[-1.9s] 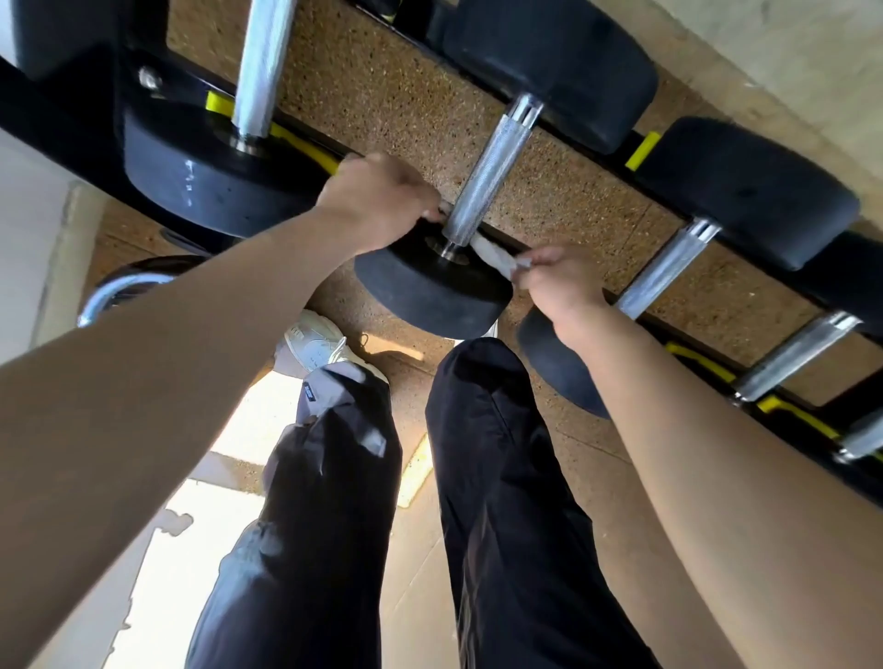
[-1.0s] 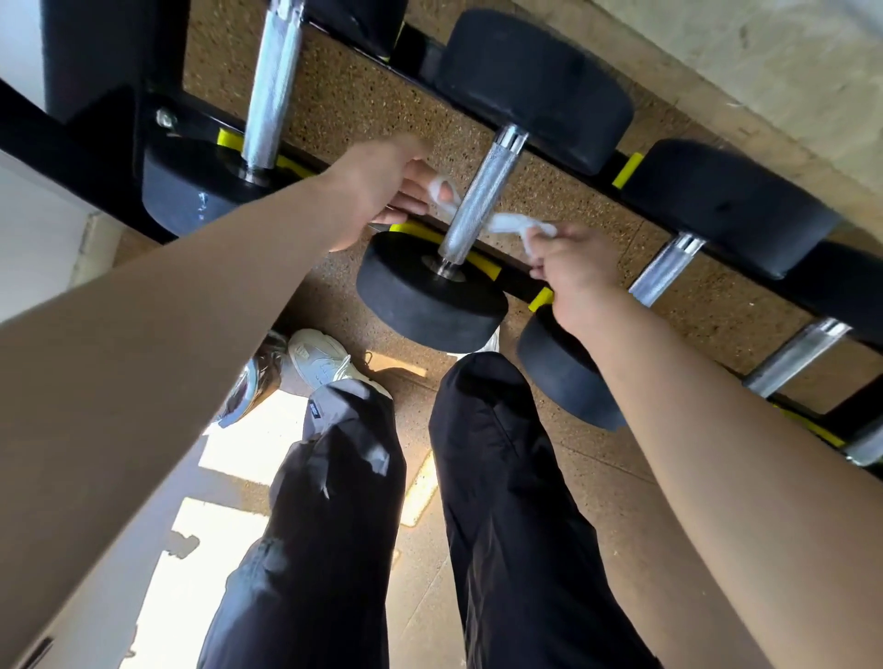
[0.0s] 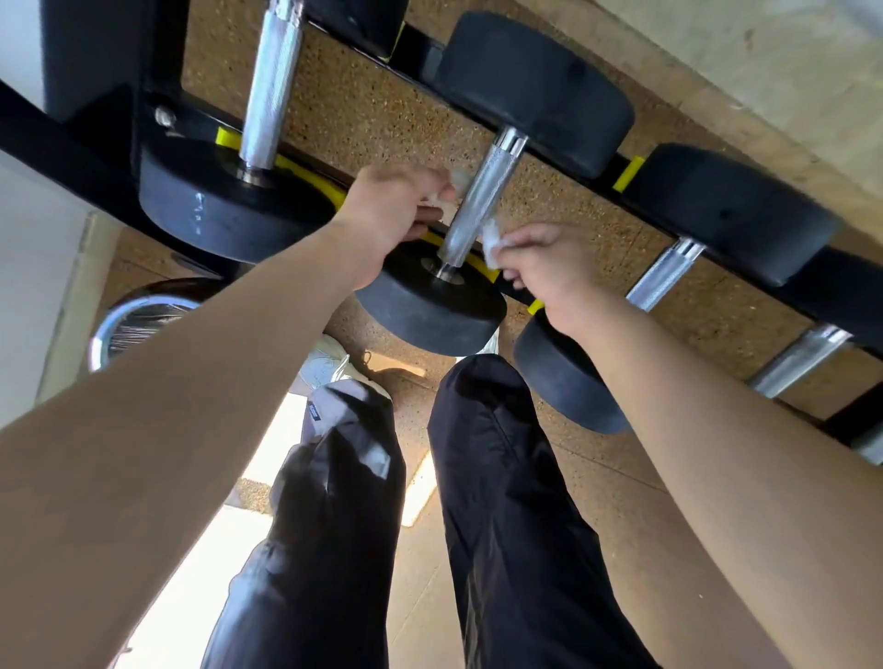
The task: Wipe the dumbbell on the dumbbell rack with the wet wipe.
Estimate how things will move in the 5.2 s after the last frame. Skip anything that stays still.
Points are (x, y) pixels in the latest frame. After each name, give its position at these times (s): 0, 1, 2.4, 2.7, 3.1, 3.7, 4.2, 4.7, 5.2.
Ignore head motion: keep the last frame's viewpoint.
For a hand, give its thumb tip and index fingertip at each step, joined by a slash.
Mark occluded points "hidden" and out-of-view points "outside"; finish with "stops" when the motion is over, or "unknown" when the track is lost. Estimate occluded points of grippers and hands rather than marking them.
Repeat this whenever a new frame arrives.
white wet wipe: (488, 234) (407, 158) (200, 58) (246, 71) (246, 39) (282, 79) (287, 114) (281, 140) (253, 132)
left hand: (445, 183)/(452, 192) (373, 105)/(370, 135) (203, 46)/(188, 27) (247, 82)/(241, 80) (266, 69)/(255, 58) (236, 99)/(220, 53) (246, 121)/(247, 105) (213, 110)/(240, 90) (227, 118)/(231, 118)
right hand: (495, 259)/(497, 248) (510, 231)/(505, 216) (296, 88)/(303, 81) (274, 89)/(281, 82) (279, 95)/(287, 92) (304, 97)/(301, 83) (287, 144)/(289, 132) (284, 173)/(297, 157) (240, 175)/(262, 140)

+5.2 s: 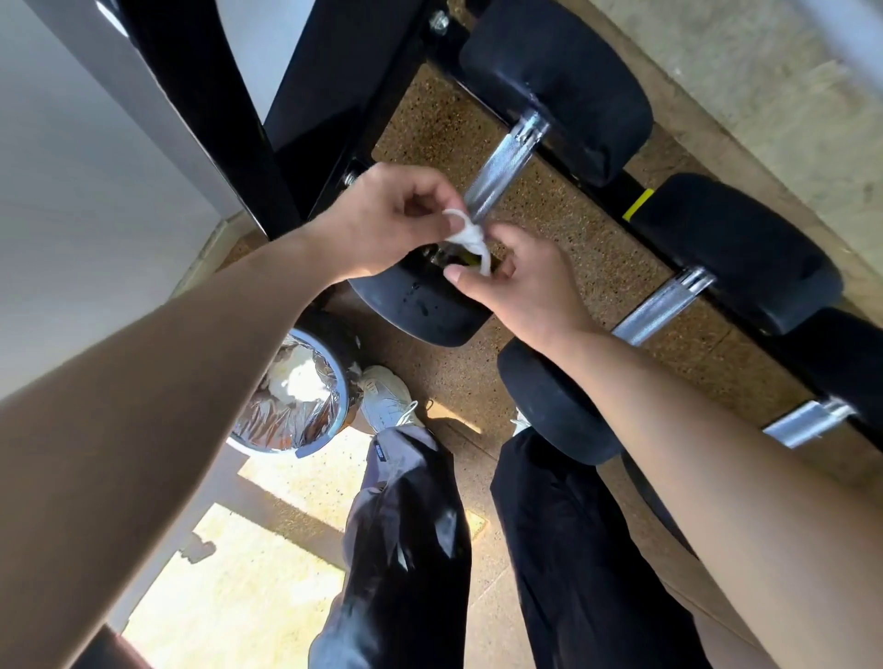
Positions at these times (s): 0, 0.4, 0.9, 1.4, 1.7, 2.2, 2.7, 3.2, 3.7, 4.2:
white wet wipe: (469, 237) (457, 250) (449, 261) (453, 264) (463, 230) (511, 135) (520, 156) (510, 197) (560, 237) (482, 116)
left hand: (454, 224)/(457, 224) (393, 207)/(410, 200) (410, 229)/(421, 226) (420, 222)/(420, 222) (444, 175)/(430, 178) (462, 95)/(435, 128) (485, 135)/(449, 146) (481, 176)/(488, 174) (471, 153)/(471, 157) (511, 139)/(512, 153)
right hand: (449, 272)/(466, 240) (472, 262)/(471, 281) (485, 287)/(487, 276) (483, 281)/(489, 284) (502, 240)/(512, 263) (555, 161)/(530, 188) (561, 174)/(540, 216) (544, 223)/(539, 250) (569, 238)/(567, 241) (537, 176)/(521, 181)

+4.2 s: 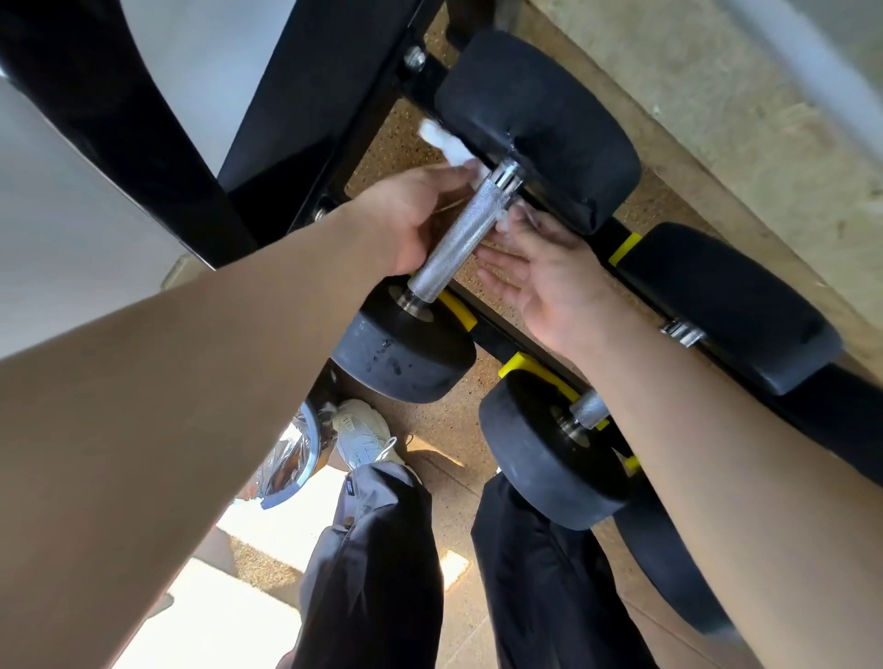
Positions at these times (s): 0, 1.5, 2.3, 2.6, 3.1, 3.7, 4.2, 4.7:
white wet wipe: (453, 148) (490, 251) (435, 308) (409, 293) (394, 280) (426, 290) (409, 282) (449, 223)
left hand: (483, 172)/(485, 185) (436, 204)/(436, 227) (398, 265)/(388, 277) (396, 302)/(387, 306) (399, 264)/(397, 283) (395, 277)/(397, 245) (413, 281)/(387, 263) (435, 213)/(422, 209)
right hand: (511, 210)/(495, 214) (507, 290)/(495, 296) (450, 339)/(464, 352) (424, 298)/(422, 310) (447, 301)/(456, 282) (446, 322)/(452, 287) (422, 295)/(425, 290) (458, 264)/(463, 259)

